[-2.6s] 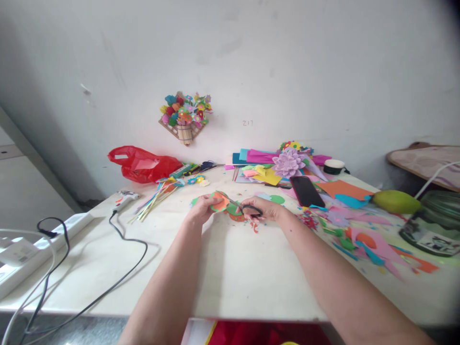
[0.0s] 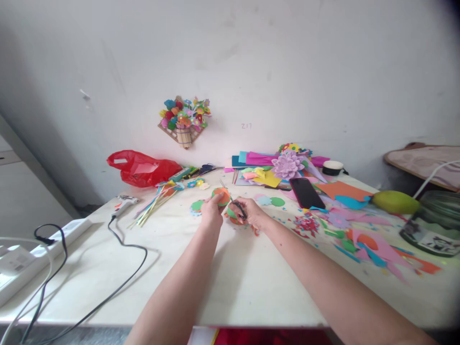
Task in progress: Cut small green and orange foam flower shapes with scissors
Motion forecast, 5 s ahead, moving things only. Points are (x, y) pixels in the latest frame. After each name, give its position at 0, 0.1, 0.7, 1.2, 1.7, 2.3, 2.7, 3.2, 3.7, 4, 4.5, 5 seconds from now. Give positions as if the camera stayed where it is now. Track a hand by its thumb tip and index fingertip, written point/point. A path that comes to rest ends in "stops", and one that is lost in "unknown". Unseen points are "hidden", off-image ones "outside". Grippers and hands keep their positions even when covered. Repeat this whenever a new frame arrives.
black-handled scissors: (234, 202) (234, 202) (235, 203) (239, 202) (244, 193) (244, 193) (245, 192) (244, 193) (242, 196) (238, 199) stops
orange and green foam circles: (221, 197) (221, 198) (219, 198) (219, 198) (225, 200) (233, 209) (231, 205) (230, 202) (223, 195) stops
left hand: (223, 193)/(219, 194) (223, 193)/(218, 194) (222, 194)/(218, 193) (222, 195)/(219, 194) (228, 198)/(227, 196) (238, 210)/(238, 209) (237, 206)/(234, 205) (236, 204)/(233, 202) (228, 196)/(226, 195) stops
right hand: (229, 209)/(232, 210) (229, 209)/(233, 210) (230, 207)/(233, 209) (232, 201)/(235, 206) (236, 199)/(239, 195) (238, 203)/(238, 193) (237, 201)/(239, 193) (237, 200)/(240, 194) (235, 200)/(237, 199) (234, 202)/(238, 208) (233, 207)/(238, 211) (233, 208)/(238, 211)

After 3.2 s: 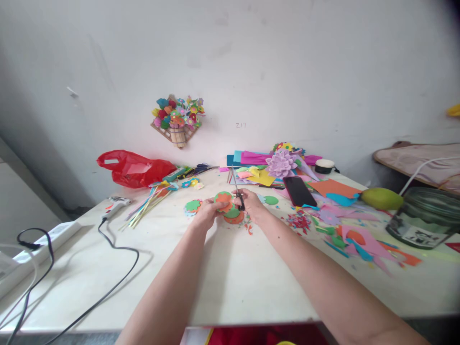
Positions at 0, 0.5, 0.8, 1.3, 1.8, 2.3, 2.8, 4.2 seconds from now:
black-handled scissors: (238, 193) (235, 196) (232, 199) (231, 201) stops
orange and green foam circles: (224, 201) (216, 195) stops
left hand: (229, 203)/(227, 202) (221, 195)/(219, 195) stops
right hand: (231, 200)/(233, 193) (228, 200)/(230, 199) (227, 201)/(231, 207) (227, 206)/(232, 210) (226, 207)/(232, 211) stops

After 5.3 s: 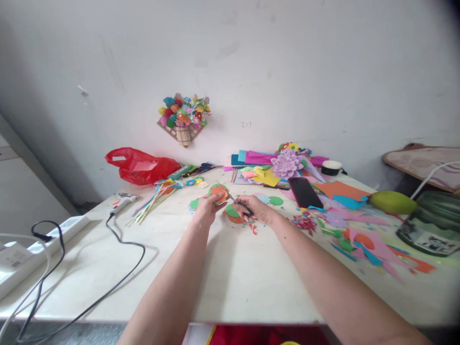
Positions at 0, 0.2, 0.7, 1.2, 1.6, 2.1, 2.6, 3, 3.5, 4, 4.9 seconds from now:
black-handled scissors: (236, 202) (236, 201) (235, 200) (235, 199) (234, 198) (234, 198) (234, 198) (233, 199) (233, 200) (241, 195) (243, 192)
orange and green foam circles: (218, 195) (219, 195) (223, 198) (225, 197) (225, 197) (225, 197) (224, 197) (223, 197) (222, 197) (221, 199) (228, 203)
left hand: (223, 194)/(223, 191) (224, 194)/(223, 191) (225, 193)/(221, 194) (227, 193)/(221, 197) (226, 192)/(222, 194) (226, 193)/(223, 195) (226, 192)/(223, 194) (224, 193)/(221, 193) (222, 194)/(219, 194) (223, 196)/(219, 198) (231, 200)/(225, 203)
right hand: (232, 207)/(235, 209) (233, 206)/(234, 208) (233, 202)/(236, 207) (232, 201)/(237, 207) (231, 200)/(235, 206) (230, 199)/(234, 206) (228, 202)/(234, 205) (227, 204)/(233, 205) (227, 207)/(232, 205) (231, 201)/(236, 198) (236, 199)/(239, 191)

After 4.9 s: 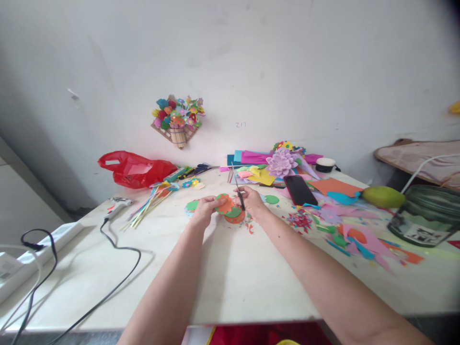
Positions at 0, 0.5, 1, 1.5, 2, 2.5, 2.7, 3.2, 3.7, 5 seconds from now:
black-handled scissors: (239, 193) (239, 193) (239, 193) (242, 193) (231, 199) (230, 201) (230, 201) (230, 200) (230, 201) (238, 194)
right hand: (232, 199)/(235, 191) (232, 199)/(235, 191) (231, 197)/(234, 190) (233, 195)/(238, 190) (228, 202)/(231, 207) (226, 204)/(231, 209) (226, 205)/(231, 209) (226, 206)/(230, 208) (226, 204)/(230, 208) (232, 202)/(234, 194)

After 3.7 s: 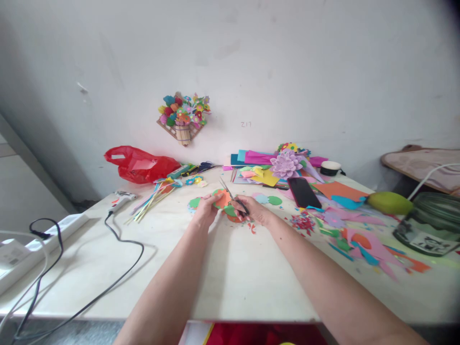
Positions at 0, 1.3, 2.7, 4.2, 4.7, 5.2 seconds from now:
black-handled scissors: (234, 199) (242, 193) (242, 194) (240, 194) (235, 200) (233, 200)
orange and green foam circles: (221, 198) (228, 207) (228, 200) (221, 195) stops
left hand: (224, 195)/(220, 195) (233, 205)/(228, 205) (232, 200)/(231, 200) (224, 194)/(221, 193) stops
right hand: (229, 203)/(233, 207) (235, 201)/(238, 193) (232, 198)/(238, 192) (233, 197)/(236, 197) (230, 204)/(235, 210) (229, 204)/(234, 211)

